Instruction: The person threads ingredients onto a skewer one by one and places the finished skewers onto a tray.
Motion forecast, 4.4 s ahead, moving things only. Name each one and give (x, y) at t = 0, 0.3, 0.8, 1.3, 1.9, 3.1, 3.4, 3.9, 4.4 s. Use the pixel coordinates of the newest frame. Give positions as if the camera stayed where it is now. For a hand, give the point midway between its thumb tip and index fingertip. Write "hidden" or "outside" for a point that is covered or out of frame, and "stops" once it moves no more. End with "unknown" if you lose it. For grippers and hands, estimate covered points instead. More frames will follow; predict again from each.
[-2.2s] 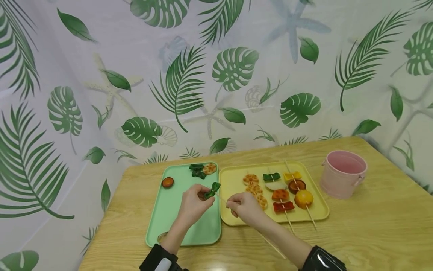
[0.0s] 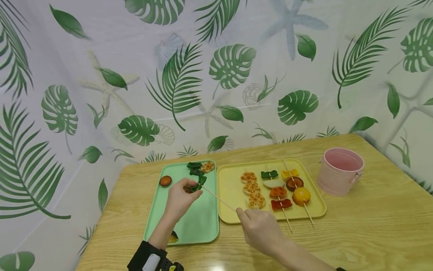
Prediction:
wooden skewer: (234, 210) (235, 209) (235, 209) (225, 196) (226, 195) (252, 198) (249, 205) (240, 201) (243, 205)
green pepper piece: (198, 184) (198, 184) (204, 186) (219, 190) (221, 188) (248, 195) (245, 200) (245, 205) (250, 211)
yellow pumpkin slice with dark rind: (173, 237) (173, 237) (173, 237) (173, 237) (173, 237) (161, 234) (165, 235) (175, 216) (186, 184)
left hand: (208, 184) (209, 184) (212, 185) (226, 191) (227, 189) (175, 225) (177, 227) (186, 211) (201, 183)
right hand: (244, 207) (243, 205) (238, 203) (233, 198) (234, 192) (261, 204) (259, 209) (262, 211) (270, 218)

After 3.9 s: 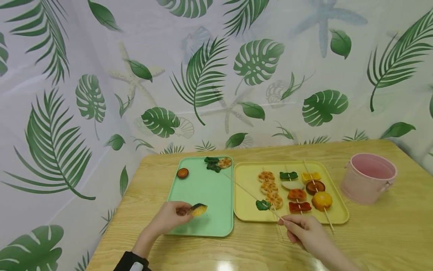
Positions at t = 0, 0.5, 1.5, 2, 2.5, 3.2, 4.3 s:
wooden skewer: (258, 201) (262, 205) (257, 213) (257, 214) (253, 213) (244, 203) (263, 198)
green pepper piece: (263, 205) (270, 211) (266, 219) (264, 219) (251, 211) (244, 203) (259, 196)
yellow pumpkin slice with dark rind: (198, 210) (214, 179) (217, 178) (222, 182) (220, 180) (232, 185) (248, 184)
left hand: (203, 205) (219, 179) (220, 180) (223, 182) (222, 180) (232, 186) (200, 171)
right hand: (282, 213) (291, 221) (291, 229) (286, 228) (274, 222) (263, 213) (276, 204)

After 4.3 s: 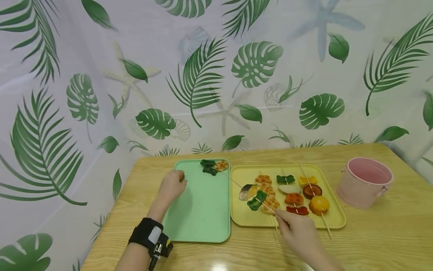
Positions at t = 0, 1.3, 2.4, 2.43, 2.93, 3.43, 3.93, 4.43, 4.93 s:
wooden skewer: (260, 202) (258, 215) (267, 218) (267, 218) (269, 222) (266, 224) (265, 227) (254, 228) (255, 226)
green pepper piece: (257, 200) (263, 218) (273, 224) (273, 224) (275, 228) (274, 229) (271, 231) (261, 233) (261, 232)
yellow pumpkin slice with dark rind: (248, 192) (254, 209) (261, 214) (261, 214) (263, 217) (261, 219) (259, 223) (249, 224) (251, 222)
round brown mushroom: (181, 176) (183, 180) (215, 188) (216, 189) (217, 190) (219, 194) (220, 203) (234, 216) (237, 214)
left hand: (196, 174) (192, 180) (222, 183) (222, 183) (223, 185) (225, 188) (227, 198) (239, 210) (243, 209)
right hand: (274, 208) (284, 224) (297, 230) (297, 231) (301, 236) (296, 233) (294, 235) (288, 239) (286, 240)

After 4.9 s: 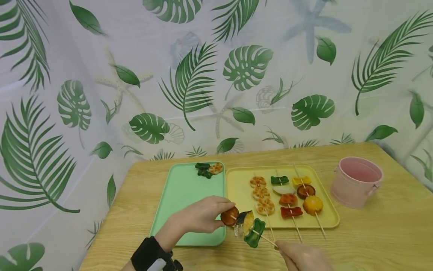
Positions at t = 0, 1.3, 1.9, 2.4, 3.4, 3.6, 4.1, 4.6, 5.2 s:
wooden skewer: (249, 227) (254, 216) (276, 206) (286, 212) (272, 213) (262, 212) stops
green pepper piece: (254, 233) (259, 221) (283, 215) (294, 220) (282, 221) (272, 220) (271, 218) stops
yellow pumpkin slice with dark rind: (244, 223) (249, 212) (274, 204) (285, 209) (272, 211) (262, 211) stops
round brown mushroom: (229, 216) (236, 204) (260, 194) (270, 198) (258, 202) (248, 202) stops
green pepper piece: (204, 173) (204, 173) (204, 175) (206, 175) (210, 172) (214, 174) (216, 174) stops
left hand: (237, 211) (235, 195) (211, 171) (212, 172) (216, 173) (219, 175) stops
right hand: (279, 240) (271, 222) (293, 216) (305, 222) (293, 223) (285, 220) (283, 217) stops

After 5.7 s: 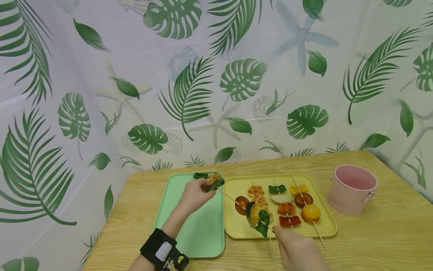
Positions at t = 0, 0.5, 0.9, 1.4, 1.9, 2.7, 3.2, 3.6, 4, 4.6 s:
wooden skewer: (254, 215) (251, 215) (249, 217) (248, 212) (249, 211) (249, 212) (246, 210) (246, 208) (242, 210) (242, 210)
green pepper piece: (263, 223) (259, 222) (256, 225) (256, 219) (257, 217) (257, 219) (255, 215) (254, 215) (248, 215) (247, 217)
yellow pumpkin slice with dark rind: (253, 214) (250, 213) (248, 215) (247, 210) (247, 210) (247, 210) (245, 208) (244, 207) (239, 207) (240, 207)
round brown mushroom: (242, 205) (239, 205) (236, 206) (235, 202) (236, 200) (237, 202) (236, 197) (234, 197) (229, 198) (231, 196)
right hand: (275, 225) (270, 224) (266, 225) (268, 219) (271, 220) (267, 218) (271, 220) (267, 217) (259, 217) (257, 218)

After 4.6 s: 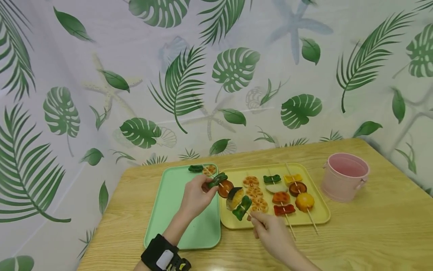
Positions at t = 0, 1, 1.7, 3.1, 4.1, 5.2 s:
wooden skewer: (237, 202) (238, 206) (258, 212) (246, 200) (234, 205) (235, 207)
green pepper piece: (242, 208) (240, 212) (263, 220) (247, 204) (235, 208) (235, 212)
yellow pumpkin slice with dark rind: (235, 199) (236, 202) (255, 209) (245, 197) (234, 201) (236, 205)
round brown mushroom: (225, 188) (229, 192) (243, 199) (239, 190) (232, 194) (233, 196)
green pepper piece: (217, 180) (226, 181) (234, 189) (236, 183) (230, 187) (232, 187)
green pepper piece: (196, 169) (196, 169) (198, 170) (195, 189) stops
left hand: (223, 181) (229, 179) (206, 168) (203, 186) stops
right hand: (252, 209) (248, 212) (272, 222) (254, 205) (238, 215) (246, 217)

